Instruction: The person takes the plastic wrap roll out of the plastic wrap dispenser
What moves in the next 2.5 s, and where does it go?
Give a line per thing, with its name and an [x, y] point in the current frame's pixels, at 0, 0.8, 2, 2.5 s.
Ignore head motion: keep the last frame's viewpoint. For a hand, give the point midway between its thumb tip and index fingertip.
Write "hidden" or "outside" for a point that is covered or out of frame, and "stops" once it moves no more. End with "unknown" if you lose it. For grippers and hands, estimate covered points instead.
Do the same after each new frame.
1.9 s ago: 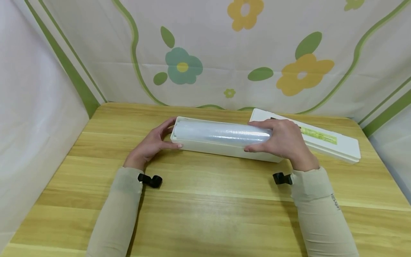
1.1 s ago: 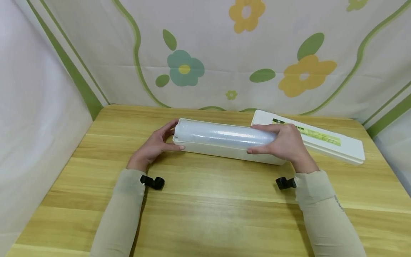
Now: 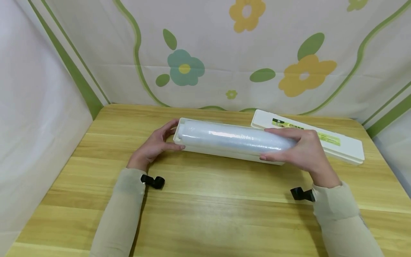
plastic wrap roll: [243, 140] [255, 150] [268, 167] [270, 168]
right hand: [266, 144] [280, 156] [294, 174] [296, 172]

